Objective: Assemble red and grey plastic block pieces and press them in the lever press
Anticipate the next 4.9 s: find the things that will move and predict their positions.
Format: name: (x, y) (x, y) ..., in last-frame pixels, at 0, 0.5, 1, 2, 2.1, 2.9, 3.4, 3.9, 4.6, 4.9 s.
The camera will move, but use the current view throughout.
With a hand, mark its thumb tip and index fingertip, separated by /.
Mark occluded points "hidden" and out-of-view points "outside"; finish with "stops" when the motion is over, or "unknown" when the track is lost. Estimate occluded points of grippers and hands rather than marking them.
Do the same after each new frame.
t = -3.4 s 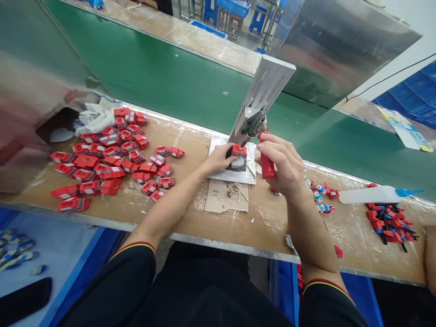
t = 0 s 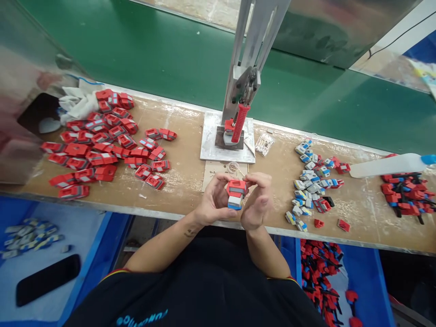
red and grey block assembly: (236, 193) (245, 204) (246, 208) (244, 208) (244, 208) (204, 156) (209, 146) (213, 153) (200, 176) (197, 193)
left hand: (239, 218)/(236, 185) (244, 229)/(244, 193) (247, 234)/(245, 194) (255, 232)/(245, 198) (255, 231)/(245, 198) (214, 170)/(208, 149) (215, 161)/(215, 148) (214, 167)/(219, 154) (200, 195)/(203, 168) (197, 215)/(197, 181)
right hand: (265, 197)/(240, 184) (271, 210)/(245, 194) (271, 197)/(248, 203) (257, 189)/(246, 203) (257, 189)/(246, 203) (276, 156)/(265, 158) (257, 139)/(257, 127) (249, 149)/(249, 142) (222, 190)/(223, 172) (197, 213)/(198, 175)

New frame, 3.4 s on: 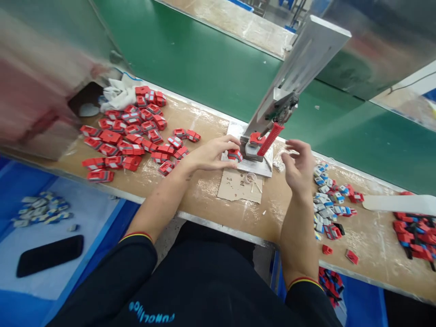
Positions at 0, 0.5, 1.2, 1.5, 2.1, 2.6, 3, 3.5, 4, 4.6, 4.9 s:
red and grey block assembly: (234, 155) (236, 163) (228, 184) (226, 201) (237, 215) (256, 222) (257, 227) stops
left hand: (238, 170)/(239, 159) (236, 176)/(242, 164) (226, 203)/(231, 177) (223, 222)/(228, 189) (236, 241)/(238, 200) (263, 245)/(258, 214) (268, 246)/(258, 221) stops
right hand: (281, 156)/(283, 146) (272, 165)/(274, 158) (242, 200)/(249, 183) (222, 219)/(230, 183) (240, 233)/(240, 198) (277, 211)/(253, 217) (274, 209)/(254, 220) stops

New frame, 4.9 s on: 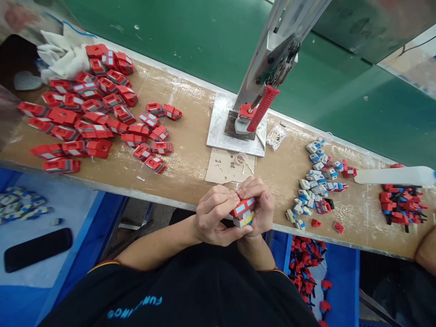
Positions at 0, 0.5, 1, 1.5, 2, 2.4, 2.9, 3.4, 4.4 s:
red press lever handle: (262, 108) (262, 108) (262, 108) (262, 108) (292, 107) outside outside outside (288, 123)
red and grey block assembly: (245, 112) (245, 112) (245, 112) (245, 112) (248, 113) (248, 112) (263, 119) (296, 103) (321, 86)
red and grey block assembly: (244, 212) (243, 213) (244, 203) (214, 175) (229, 130) (228, 127) (234, 117) (233, 111) (246, 112)
left hand: (255, 230)/(245, 205) (255, 231)/(245, 205) (244, 235)/(242, 187) (218, 192)/(220, 164) (230, 144)/(228, 134) (231, 141)/(227, 132) (234, 130)/(236, 114) (238, 122)/(233, 104) (245, 121)/(249, 104)
right hand: (265, 191)/(240, 205) (265, 193)/(239, 206) (281, 202)/(243, 196) (289, 178)/(269, 163) (334, 136)/(291, 125) (363, 33)/(363, 23) (261, 121)/(263, 114) (295, 100)/(292, 97) (271, 116)/(272, 107)

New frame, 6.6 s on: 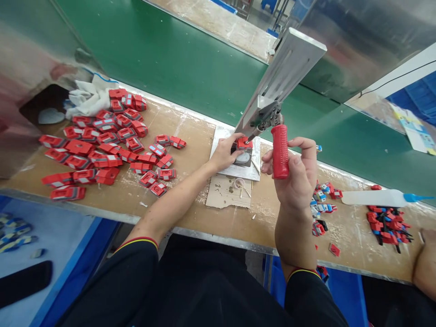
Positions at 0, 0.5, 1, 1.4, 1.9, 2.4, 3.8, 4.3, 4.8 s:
red press lever handle: (280, 152) (275, 154) (280, 153) (271, 156) (258, 151) (257, 146) stops
red plastic block piece: hidden hidden hidden hidden hidden hidden (226, 172) (235, 185) (234, 186)
left hand: (241, 151)/(245, 137) (242, 152)/(245, 138) (243, 152)/(244, 137) (242, 153)/(245, 137) (241, 153)/(245, 139) (217, 159)/(215, 138) (229, 182)/(227, 167) (234, 194)/(242, 180) (233, 194)/(241, 181)
right hand: (289, 157)/(286, 148) (278, 162)/(282, 150) (285, 157)/(289, 146) (270, 164)/(278, 154) (249, 160)/(245, 158) (289, 167)/(284, 156) (257, 183)/(260, 186) (255, 185)/(259, 190) (254, 185)/(256, 191)

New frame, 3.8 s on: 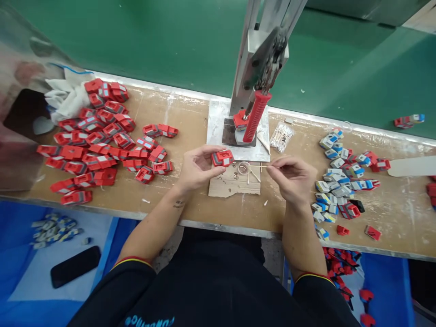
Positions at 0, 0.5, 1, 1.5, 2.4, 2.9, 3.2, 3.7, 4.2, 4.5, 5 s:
red plastic block piece: (222, 158) (234, 172) (234, 173) (230, 170) (231, 170) (230, 170) (230, 171) (223, 165) (210, 155) (212, 156) (226, 165)
cotton swab: (260, 166) (250, 172) (250, 172) (255, 169) (246, 173) (247, 173) (249, 171) (243, 171) hidden hidden hidden
left hand: (227, 170)/(223, 152) (235, 183)/(241, 166) (235, 183)/(241, 167) (230, 179)/(235, 164) (230, 179)/(236, 168) (228, 179)/(235, 167) (228, 179)/(235, 168) (226, 175)/(226, 160) (203, 154)/(209, 142) (206, 157)/(212, 143) (221, 173)/(226, 151)
right hand: (262, 166)/(267, 169) (257, 172)/(264, 176) (256, 172)/(261, 177) (258, 167)/(262, 172) (250, 173)/(256, 177) (251, 173)/(257, 178) (253, 171)/(259, 177) (249, 171)/(250, 170) (345, 163)/(346, 158) (327, 155)/(329, 151) (271, 162)/(253, 150)

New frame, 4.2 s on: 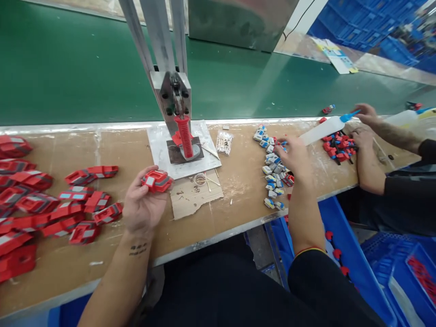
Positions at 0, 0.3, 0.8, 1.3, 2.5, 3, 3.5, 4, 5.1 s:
red press lever handle: (185, 137) (185, 137) (185, 137) (185, 137) (185, 137) (185, 137) (185, 137) (185, 141) outside
red plastic block piece: (157, 181) (159, 182) (177, 185) (178, 187) (173, 183) (196, 198) (199, 191) (169, 166) (171, 159)
grey, blue and yellow block piece: hidden hidden (204, 171) (200, 180) (179, 193) (200, 210) (203, 204) hidden hidden
left hand: (148, 183)/(153, 170) (152, 185)/(156, 170) (172, 194)/(174, 172) (179, 198)/(175, 177) (180, 212)/(173, 173) (204, 221)/(190, 192) (205, 213)/(193, 187) (171, 178)/(177, 168) (172, 172)/(178, 162)
right hand: (273, 148)/(273, 145) (262, 146)/(262, 143) (207, 169)/(193, 164) (198, 178)/(197, 174) (183, 198)/(173, 198) (218, 185)/(195, 193) (216, 173)/(202, 188) (198, 176)/(197, 176) (205, 128)/(199, 115)

